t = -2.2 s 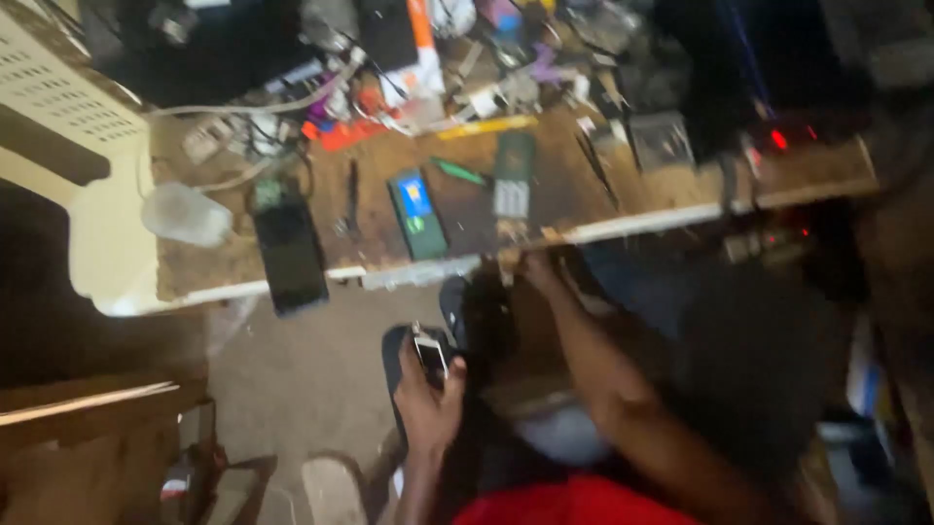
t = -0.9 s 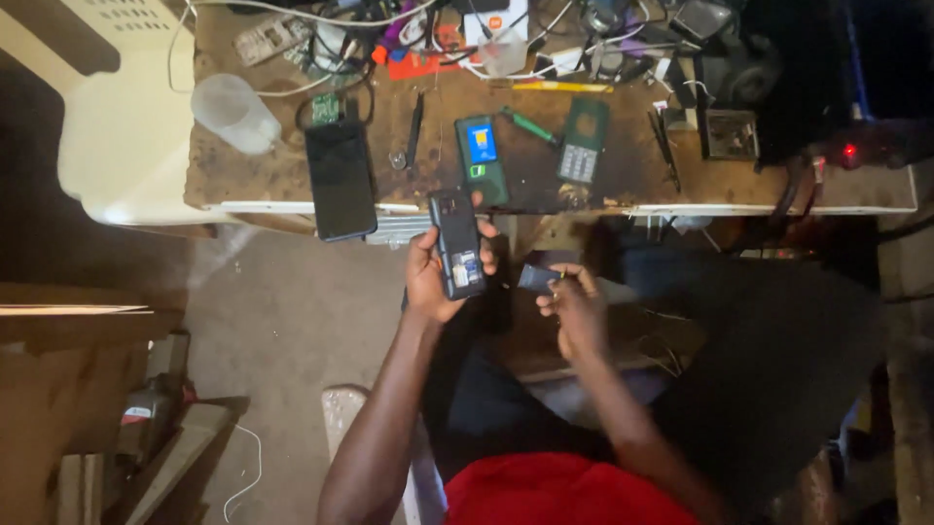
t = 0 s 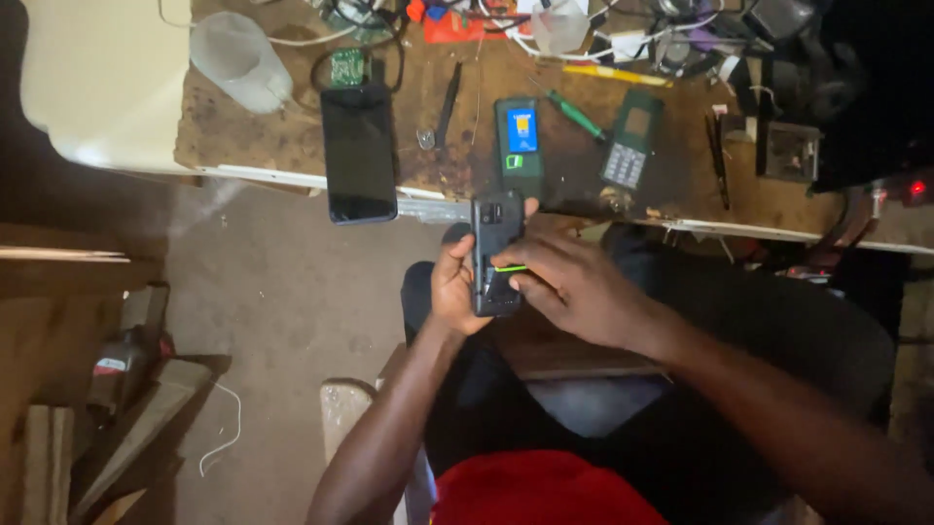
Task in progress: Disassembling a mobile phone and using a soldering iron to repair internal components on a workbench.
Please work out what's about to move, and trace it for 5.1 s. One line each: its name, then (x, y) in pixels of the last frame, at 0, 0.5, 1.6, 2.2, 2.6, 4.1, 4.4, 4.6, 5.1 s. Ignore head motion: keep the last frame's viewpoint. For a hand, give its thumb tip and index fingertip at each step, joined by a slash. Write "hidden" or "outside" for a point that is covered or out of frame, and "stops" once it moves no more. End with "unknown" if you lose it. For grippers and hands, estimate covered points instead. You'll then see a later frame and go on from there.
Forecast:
black feature phone with exposed circuit board: (498, 254) (498, 254) (347, 239) (264, 230) (277, 228) (283, 226) (294, 219) (304, 219) (289, 215)
black smartphone: (359, 153) (359, 153) (359, 153) (359, 153) (346, 141) (333, 142) stops
black charging cable: (397, 66) (397, 66) (397, 66) (397, 66) (397, 66) (397, 66) (368, 42) (381, 60) (385, 43)
translucent plastic cup: (241, 61) (241, 61) (241, 61) (241, 61) (241, 61) (251, 10) stops
left hand: (472, 236)/(520, 205) (465, 237)/(523, 204) (374, 230)/(335, 204) (265, 217)/(227, 194) (276, 216)/(236, 190) (283, 210)/(249, 184) (297, 207)/(292, 195) (307, 202)/(291, 182) (292, 202)/(275, 168)
right hand: (512, 272)/(493, 253) (504, 283)/(492, 257) (426, 202)/(426, 167) (324, 177)/(369, 134) (324, 173)/(372, 122) (253, 31)/(267, 50) (362, 50)/(355, 59) (381, 80)/(368, 66) (378, 36)/(378, 41)

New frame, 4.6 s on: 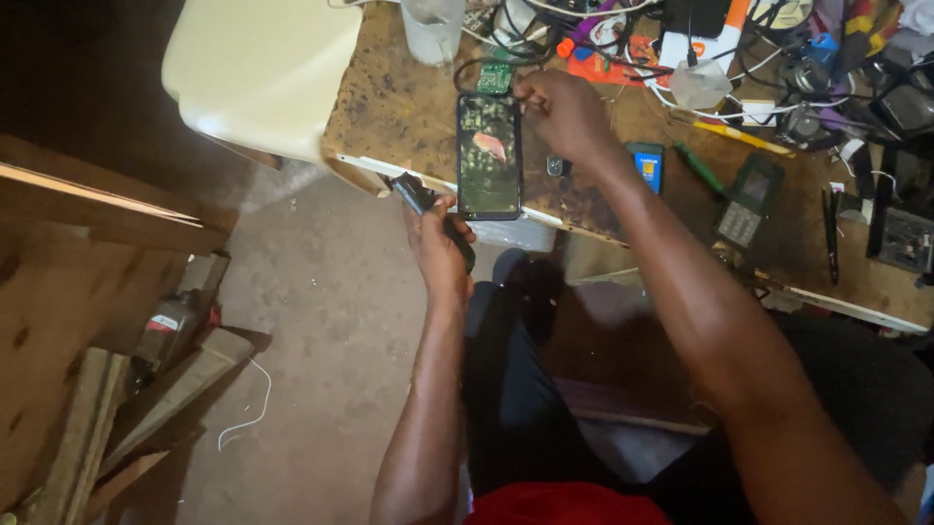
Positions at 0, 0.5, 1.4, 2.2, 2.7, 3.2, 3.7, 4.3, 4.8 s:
black feature phone with exposed circuit board: (433, 220) (433, 214) (507, 233) (537, 223) (408, 212) (429, 197) (430, 197) (439, 212) (447, 219)
black charging cable: (521, 88) (538, 74) (567, 121) (645, 137) (597, 194) (586, 187) (579, 206) (591, 200) (596, 189)
left hand: (442, 205)/(428, 184) (443, 202)/(428, 169) (506, 235)/(537, 195) (555, 249)/(563, 196) (421, 204)/(415, 170) (454, 204)/(449, 199) (455, 211)/(442, 188) (467, 213)/(453, 197) (477, 218)/(463, 207)
right hand: (528, 106)/(518, 91) (550, 68)/(547, 72) (558, 173)/(551, 168) (718, 93)/(686, 78) (616, 204)/(605, 202) (611, 217)/(579, 196) (620, 223)/(591, 208) (542, 239)/(539, 217) (542, 215)/(539, 192)

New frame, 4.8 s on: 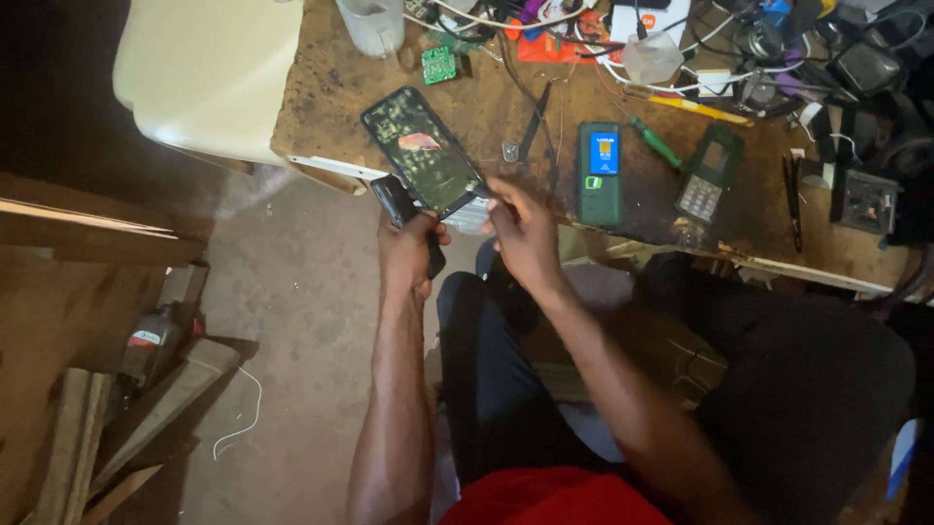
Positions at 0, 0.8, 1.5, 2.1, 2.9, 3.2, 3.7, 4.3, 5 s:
black feature phone with exposed circuit board: (404, 216) (409, 216) (407, 215) (406, 215) (385, 209) (351, 203) (348, 214) (379, 249) (560, 274)
black smartphone: (423, 150) (425, 148) (421, 148) (415, 148) (415, 147) (414, 148) (415, 149) (382, 126) (381, 121)
black charging cable: (555, 175) (554, 183) (554, 184) (553, 182) (557, 171) (557, 170) (556, 163) (550, 170) (535, 219)
left hand: (434, 213)/(420, 203) (438, 209)/(429, 205) (434, 207)/(428, 203) (434, 209)/(424, 201) (415, 206)/(400, 190) (374, 194)/(354, 179) (372, 199)/(347, 185) (404, 236)/(380, 222) (569, 279)/(581, 264)
right hand: (498, 206)/(494, 183) (486, 220)/(487, 217) (480, 214)/(484, 213) (473, 212)/(475, 214) (457, 211)/(478, 199) (462, 213)/(481, 203) (459, 216)/(487, 201) (427, 200)/(439, 147) (617, 301)/(603, 262)

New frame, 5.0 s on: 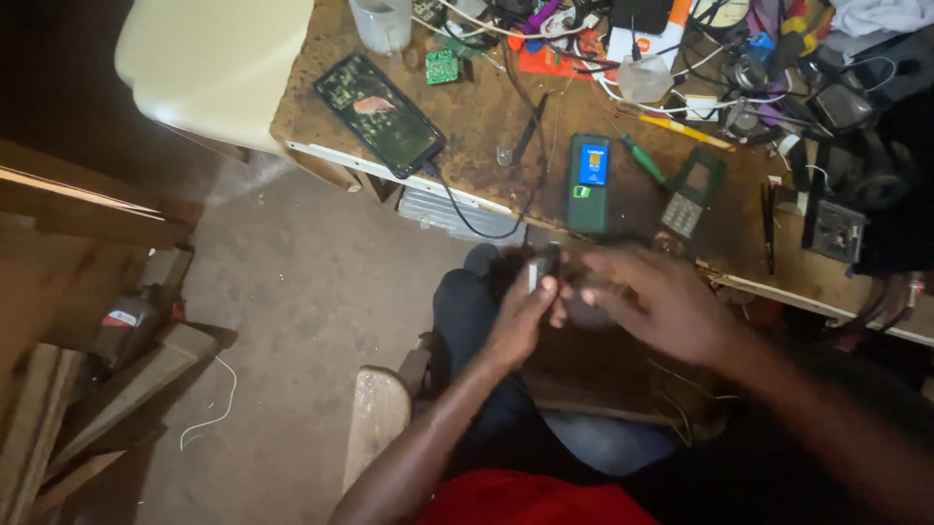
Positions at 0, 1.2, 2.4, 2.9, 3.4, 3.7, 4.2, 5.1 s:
black feature phone with exposed circuit board: (543, 274) (591, 292) (609, 259) (614, 263) (597, 279) (604, 272) stops
left hand: (551, 279)/(563, 267) (573, 257)/(621, 262) (594, 282)/(584, 252) (601, 291)/(589, 260) (576, 264)/(571, 257) (590, 265)/(591, 266) (591, 266)/(595, 273) (591, 267)/(594, 274)
right hand: (594, 300)/(584, 262) (594, 316)/(600, 298) (623, 295)/(607, 280) (631, 289)/(626, 285) (617, 303)/(613, 299) (622, 295)/(618, 289) (627, 297)/(618, 291) (631, 297)/(625, 295)

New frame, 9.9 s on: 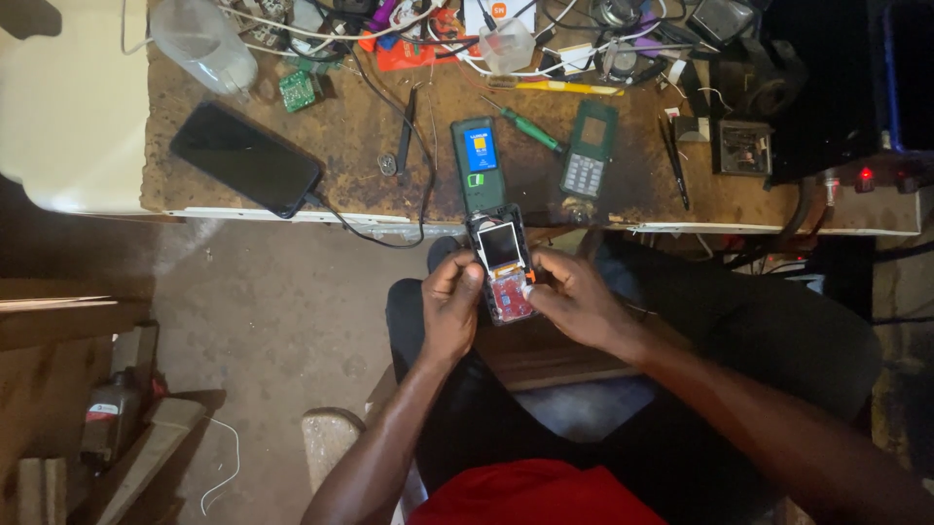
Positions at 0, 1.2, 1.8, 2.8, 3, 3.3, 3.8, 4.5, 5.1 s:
black feature phone with exposed circuit board: (504, 265) (504, 266) (503, 265) (502, 265) (501, 265) (501, 265) (500, 264) (501, 265) (469, 270)
left hand: (477, 266)/(487, 260) (477, 266)/(489, 261) (476, 265)/(487, 260) (476, 262)/(484, 257) (475, 263)/(485, 259) (476, 265)/(484, 260) (473, 264)/(485, 259) (476, 263)/(486, 254) (456, 249)/(477, 236)
right hand: (525, 285)/(519, 287) (528, 286)/(517, 283) (525, 288)/(514, 283) (525, 289)/(520, 288) (525, 289)/(518, 287) (507, 291)/(517, 291) (505, 289)/(517, 289) (500, 293)/(511, 287) (488, 305)/(485, 276)

